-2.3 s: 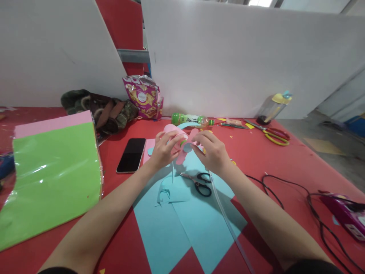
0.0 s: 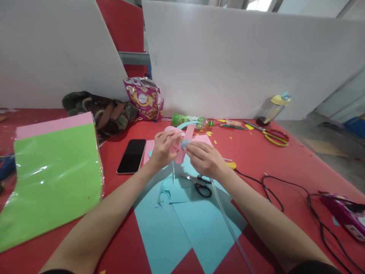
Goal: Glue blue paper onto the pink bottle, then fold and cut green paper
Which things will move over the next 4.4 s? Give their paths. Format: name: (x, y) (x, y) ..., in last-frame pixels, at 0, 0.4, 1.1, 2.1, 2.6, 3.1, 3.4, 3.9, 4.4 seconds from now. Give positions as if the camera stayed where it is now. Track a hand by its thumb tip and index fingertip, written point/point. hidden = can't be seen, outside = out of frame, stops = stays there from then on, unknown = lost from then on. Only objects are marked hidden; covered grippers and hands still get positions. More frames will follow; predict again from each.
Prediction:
pink bottle airplane with blue wings: (176, 135) (176, 137) (175, 137) (176, 136) (178, 136) (178, 138) (179, 139) (182, 142) (183, 142)
left hand: (175, 145)/(182, 136) (178, 146)/(183, 137) (176, 145)/(179, 134) (174, 146)/(181, 136) (183, 150)/(185, 138) (183, 151)/(188, 141) (183, 153)/(189, 143) (180, 156)/(191, 152) (183, 157)/(190, 151)
right hand: (192, 155)/(184, 153) (192, 155)/(183, 153) (194, 155)/(183, 153) (190, 159)/(180, 156) (188, 151)/(190, 144) (188, 152)/(190, 147) unknown

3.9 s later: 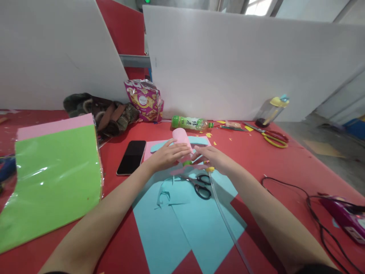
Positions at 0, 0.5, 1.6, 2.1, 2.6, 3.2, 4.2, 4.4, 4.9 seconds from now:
yellow hot glue gun: (211, 168) (211, 168) (210, 161) (212, 162) (231, 161) (242, 157) stops
left hand: (180, 158)/(191, 153) (183, 158)/(189, 153) (182, 157)/(188, 151) (186, 164)/(183, 164) (171, 191)/(170, 193) (167, 186)/(165, 187) (168, 204)/(173, 192) (171, 204)/(177, 196) (171, 203)/(180, 205)
right hand: (193, 148)/(191, 159) (190, 165)/(190, 166) (205, 156)/(204, 153) (222, 165)/(220, 165) (244, 163)/(240, 164) (224, 161)/(222, 157) (216, 171)/(211, 159) (216, 171)/(210, 159) (217, 170)/(212, 163)

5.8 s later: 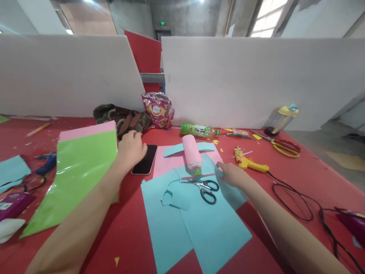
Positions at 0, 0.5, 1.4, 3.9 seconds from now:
plastic pack of colored paper: (83, 175) (80, 171) (107, 171) hidden
left hand: (145, 145)/(142, 137) (106, 139)/(104, 127) (101, 177)/(100, 188) unknown
right hand: (223, 177)/(218, 169) (223, 177)/(218, 169) (209, 176)/(209, 169) (141, 180)/(145, 183)

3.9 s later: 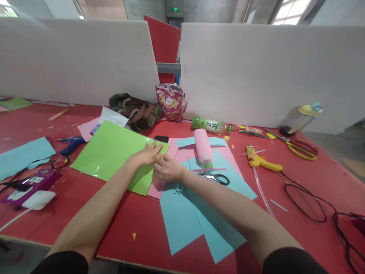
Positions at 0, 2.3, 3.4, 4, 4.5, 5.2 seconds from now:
pink bottle airplane with blue wings: (204, 147) (204, 147) (204, 147) (204, 147) (192, 131) (209, 137)
plastic pack of colored paper: hidden (94, 168) (103, 165) stops
green paper sheet: (123, 158) (232, 187) (213, 184) (188, 168) (195, 176) (195, 172)
right hand: (155, 168)/(158, 171) (288, 159)/(289, 156) (230, 195)/(215, 171) (219, 170)/(214, 164) (205, 149)/(199, 144) (249, 184)/(244, 176)

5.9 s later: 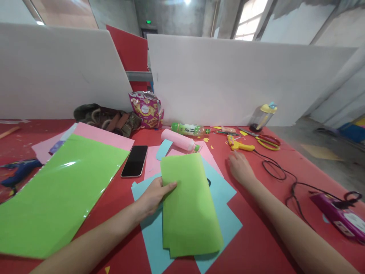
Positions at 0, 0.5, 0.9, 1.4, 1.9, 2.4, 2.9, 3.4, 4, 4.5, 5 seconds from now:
green paper sheet: (189, 202) (190, 207) (190, 205) (194, 201) (191, 202) (192, 201) (191, 202) (191, 202) (191, 201) (186, 224) (220, 150)
left hand: (179, 183)/(181, 180) (181, 186)/(182, 184) (180, 183)/(178, 177) (179, 181)/(179, 174) (178, 182)/(175, 171) (178, 182)/(176, 170) (178, 182)/(177, 173) (178, 181)/(176, 172) (175, 180)/(176, 171) (181, 186)/(179, 171) (163, 167)/(169, 171)
right hand: (231, 161)/(226, 159) (234, 162)/(231, 164) (215, 163)/(213, 160) (199, 182)/(201, 165) (200, 185)/(198, 171) (197, 186)/(197, 170) (197, 186)/(197, 170) (198, 186)/(198, 171) (198, 184)/(199, 169) (202, 195)/(195, 198) (216, 170)/(212, 163)

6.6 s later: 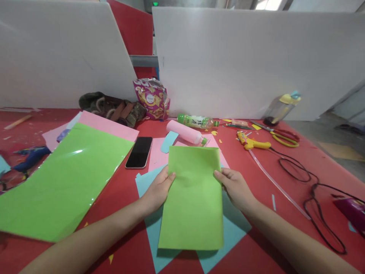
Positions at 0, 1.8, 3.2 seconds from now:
green paper sheet: (193, 196) (215, 163) (195, 191)
right hand: (212, 172)/(213, 179) (219, 170)/(215, 170) (209, 178)/(210, 180)

